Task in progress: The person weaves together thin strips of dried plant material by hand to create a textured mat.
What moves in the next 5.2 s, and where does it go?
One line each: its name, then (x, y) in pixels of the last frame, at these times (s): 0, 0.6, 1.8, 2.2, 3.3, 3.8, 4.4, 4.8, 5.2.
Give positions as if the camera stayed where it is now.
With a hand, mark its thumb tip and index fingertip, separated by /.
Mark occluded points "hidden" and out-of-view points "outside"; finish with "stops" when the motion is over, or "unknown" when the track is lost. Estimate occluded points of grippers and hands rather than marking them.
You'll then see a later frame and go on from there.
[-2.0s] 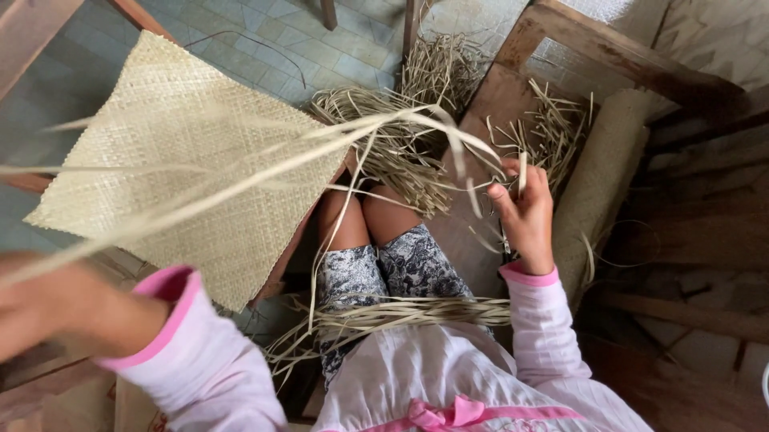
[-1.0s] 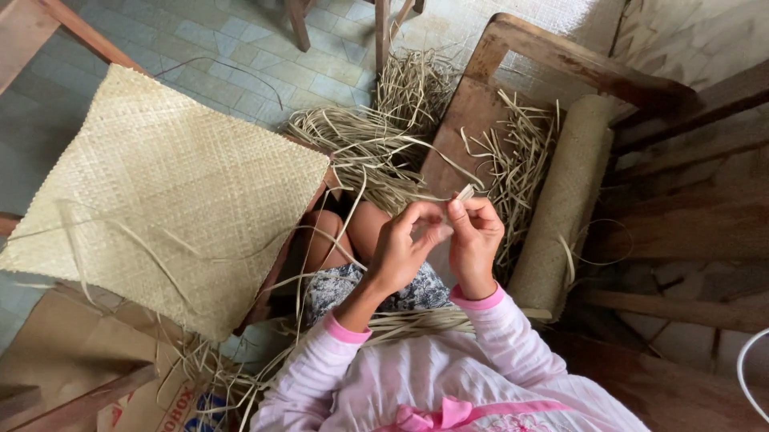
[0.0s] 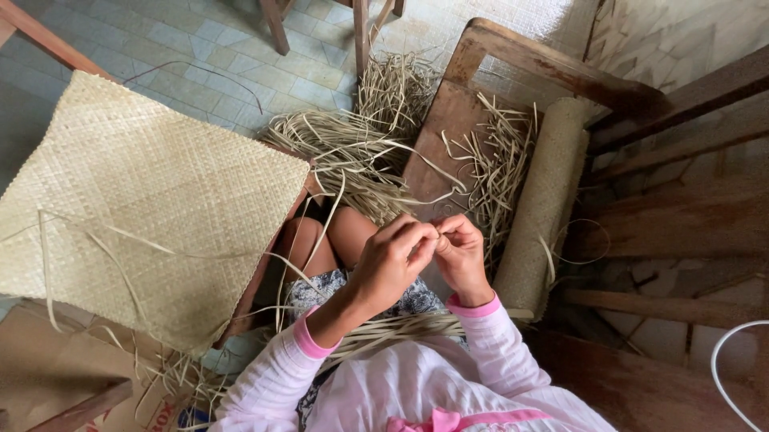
left hand: (433, 238)/(436, 237) (426, 250)/(430, 248) (432, 252)/(433, 248) (428, 256)/(428, 254) (435, 255)/(436, 254) (432, 256)/(433, 257) (435, 257)/(437, 259) (441, 259)/(443, 264) (440, 262)/(441, 266)
right hand: (434, 238)/(439, 234) (424, 245)/(432, 243) (431, 247)/(437, 243) (430, 250)/(436, 246) (438, 248)/(443, 244) (437, 252)/(441, 250) (440, 258)/(444, 255) (445, 259)/(450, 259) (444, 261)/(452, 257)

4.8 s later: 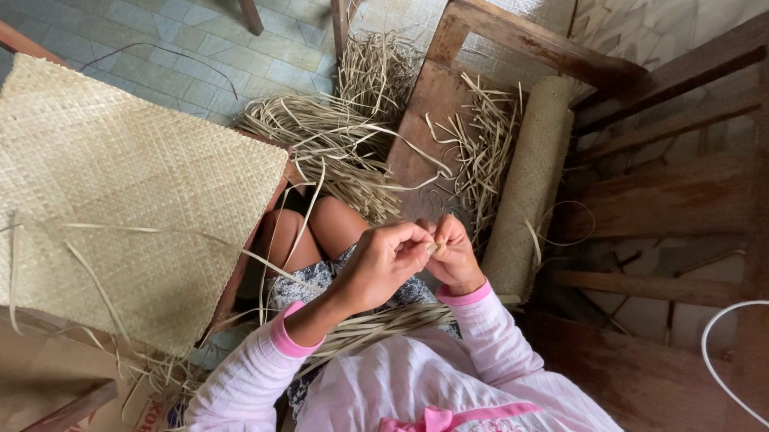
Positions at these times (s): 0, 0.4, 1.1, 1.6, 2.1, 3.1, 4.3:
long thin dried plant strip: (257, 257) (252, 260) (252, 262) (251, 264) (240, 264) (240, 276) (259, 243)
left hand: (428, 247)/(431, 252) (428, 250)/(429, 254) (431, 252)/(434, 253) (430, 256)/(427, 257) (424, 250)/(424, 244) (427, 236)/(430, 229) (426, 241)/(429, 239)
right hand: (433, 247)/(438, 246) (432, 248)/(440, 244) (433, 252)/(441, 249) (429, 253)/(438, 251) (437, 244)/(441, 241) (437, 228)/(439, 229) (434, 234)/(436, 233)

